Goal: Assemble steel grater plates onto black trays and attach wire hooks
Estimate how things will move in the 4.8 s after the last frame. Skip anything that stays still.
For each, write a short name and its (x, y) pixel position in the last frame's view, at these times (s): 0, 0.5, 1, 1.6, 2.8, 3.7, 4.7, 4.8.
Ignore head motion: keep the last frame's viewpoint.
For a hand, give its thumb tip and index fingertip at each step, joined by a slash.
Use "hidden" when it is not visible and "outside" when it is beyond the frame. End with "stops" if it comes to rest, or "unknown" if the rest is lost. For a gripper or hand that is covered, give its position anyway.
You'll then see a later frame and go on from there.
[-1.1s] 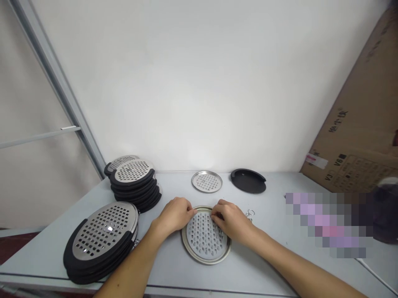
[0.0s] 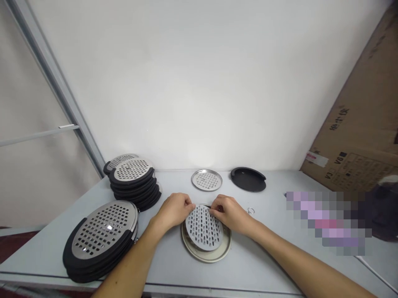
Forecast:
grey spiked grater insert: (204, 228) (207, 231) (207, 231) (207, 234) stops
left hand: (196, 205)/(192, 210) (200, 213)/(195, 214) (201, 213)/(198, 211) (200, 217)/(199, 215) (190, 213)/(201, 212) stops
right hand: (212, 209)/(213, 214) (217, 211)/(216, 216) (213, 211)/(211, 210) (209, 236)/(200, 214) (206, 249)/(200, 226) (209, 215)/(202, 211) (214, 217)/(200, 215) (214, 218)/(199, 216)

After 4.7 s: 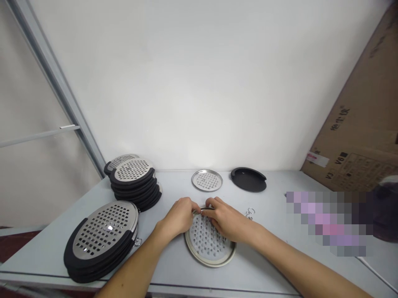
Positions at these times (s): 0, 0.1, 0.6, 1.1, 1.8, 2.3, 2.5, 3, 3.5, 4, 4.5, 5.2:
grey spiked grater insert: (210, 236) (208, 237) (207, 239) (207, 239) (207, 243) (207, 244) (209, 242) (206, 240) (206, 241) (203, 243) stops
perforated steel lid: (207, 180) (207, 180) (207, 180) (207, 180) (207, 180) (207, 180) (207, 180) (207, 180) (207, 180) (207, 180) (207, 181) (211, 188)
right hand: (214, 218)/(200, 216) (214, 218)/(200, 216) (214, 217)/(200, 219) (215, 209)/(208, 211) (212, 215)/(212, 214) (212, 215)/(211, 215) (210, 213)/(209, 213) (214, 211)/(209, 213) (213, 212)/(207, 215) (211, 197)/(206, 194) (211, 198)/(208, 199) (218, 198)/(207, 197)

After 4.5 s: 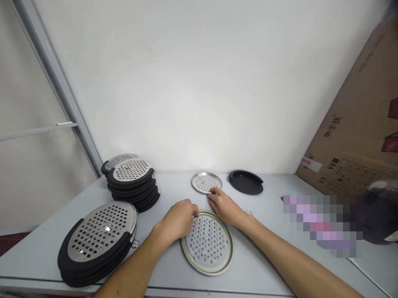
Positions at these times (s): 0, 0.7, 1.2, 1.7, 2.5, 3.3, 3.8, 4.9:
perforated steel lid: (206, 183) (211, 190) (219, 183) (213, 218) (213, 233) (209, 234) stops
left hand: (190, 216)/(199, 218) (190, 216)/(199, 220) (188, 217)/(192, 217) (187, 211)/(192, 205) (191, 267)/(201, 208) (196, 260)/(199, 209) (206, 265)/(201, 206) (206, 268)/(202, 208)
right hand: (210, 200)/(207, 201) (218, 200)/(207, 198) (234, 183)/(230, 181) (228, 194)/(223, 196) (221, 211)/(220, 209) (218, 226)/(211, 209) (229, 265)/(207, 208) (229, 267)/(204, 209)

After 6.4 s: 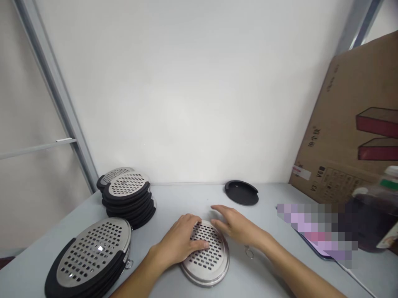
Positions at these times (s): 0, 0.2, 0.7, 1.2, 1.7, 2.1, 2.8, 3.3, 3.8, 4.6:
perforated steel lid: (205, 251) (204, 252) (204, 252) (204, 252) (204, 252) (204, 252) (201, 253) (210, 254) (217, 215) (207, 215)
black round tray: (241, 193) (241, 193) (241, 193) (235, 193) (203, 204) (196, 206) (186, 199) (184, 202) (187, 213) (193, 218)
left hand: (210, 246)/(204, 224) (210, 246)/(205, 224) (209, 246)/(205, 224) (210, 246)/(205, 224) (188, 204)/(186, 201) (184, 202)/(183, 198) (180, 208)/(176, 201) (173, 206)/(170, 203) (180, 202)/(178, 197) (195, 209)/(184, 196)
right hand: (214, 221)/(211, 207) (222, 212)/(223, 198) (226, 208)/(231, 204) (224, 207)/(224, 200) (212, 224)/(206, 216) (211, 228)/(201, 218) (209, 235)/(212, 225) (214, 229)/(213, 226) (223, 199)/(215, 196) (216, 202)/(213, 198)

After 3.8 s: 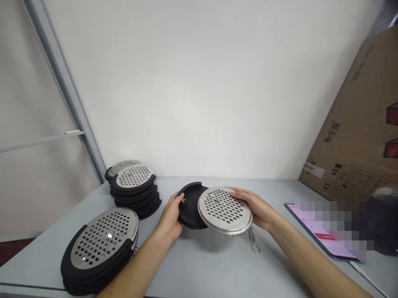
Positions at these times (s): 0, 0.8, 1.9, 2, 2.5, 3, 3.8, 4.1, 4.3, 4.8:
perforated steel lid: (225, 209) (214, 209) (220, 235) (220, 236) (217, 238) (215, 239) stops
black round tray: (194, 206) (200, 211) (208, 241) stops
left hand: (186, 195)/(184, 190) (201, 203)/(190, 189) (201, 268)/(205, 210) (200, 272)/(204, 210) (199, 272)/(198, 209) (198, 272)/(195, 208) (200, 271)/(199, 210) (201, 271)/(203, 211) (200, 271)/(202, 212) (200, 279)/(208, 229)
right hand: (231, 193)/(222, 190) (224, 197)/(219, 192) (238, 250)/(219, 209) (247, 259)/(218, 213) (243, 263)/(221, 213) (239, 269)/(221, 214) (236, 267)/(221, 214) stops

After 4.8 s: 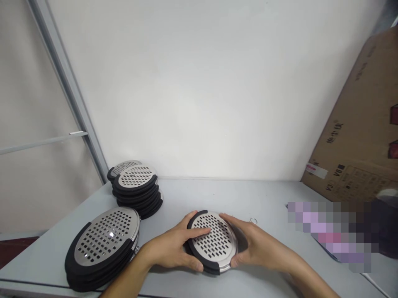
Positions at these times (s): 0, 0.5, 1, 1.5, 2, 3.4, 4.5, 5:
perforated steel lid: (213, 239) (213, 238) (215, 239) (215, 240) (215, 239) (216, 243) (207, 232) (199, 226)
black round tray: (208, 243) (207, 243) (210, 243) (210, 244) (210, 244) (211, 249) (207, 240) (194, 231)
wire hook: (253, 220) (253, 220) (253, 220) (253, 220) (253, 220) (249, 222) (217, 210) (221, 213)
left hand: (200, 278)/(208, 229) (202, 278)/(209, 231) (206, 251)/(205, 219) (203, 238)/(204, 218) (203, 237)/(204, 219) (192, 218)/(194, 211) (187, 223)/(188, 209) (191, 206)/(192, 201)
right hand: (235, 269)/(220, 214) (237, 243)/(226, 210) (257, 225)/(257, 228) (258, 237)/(258, 239) (259, 235)/(260, 238) (256, 222)/(254, 222) (213, 209)/(214, 215) (214, 206)/(216, 212)

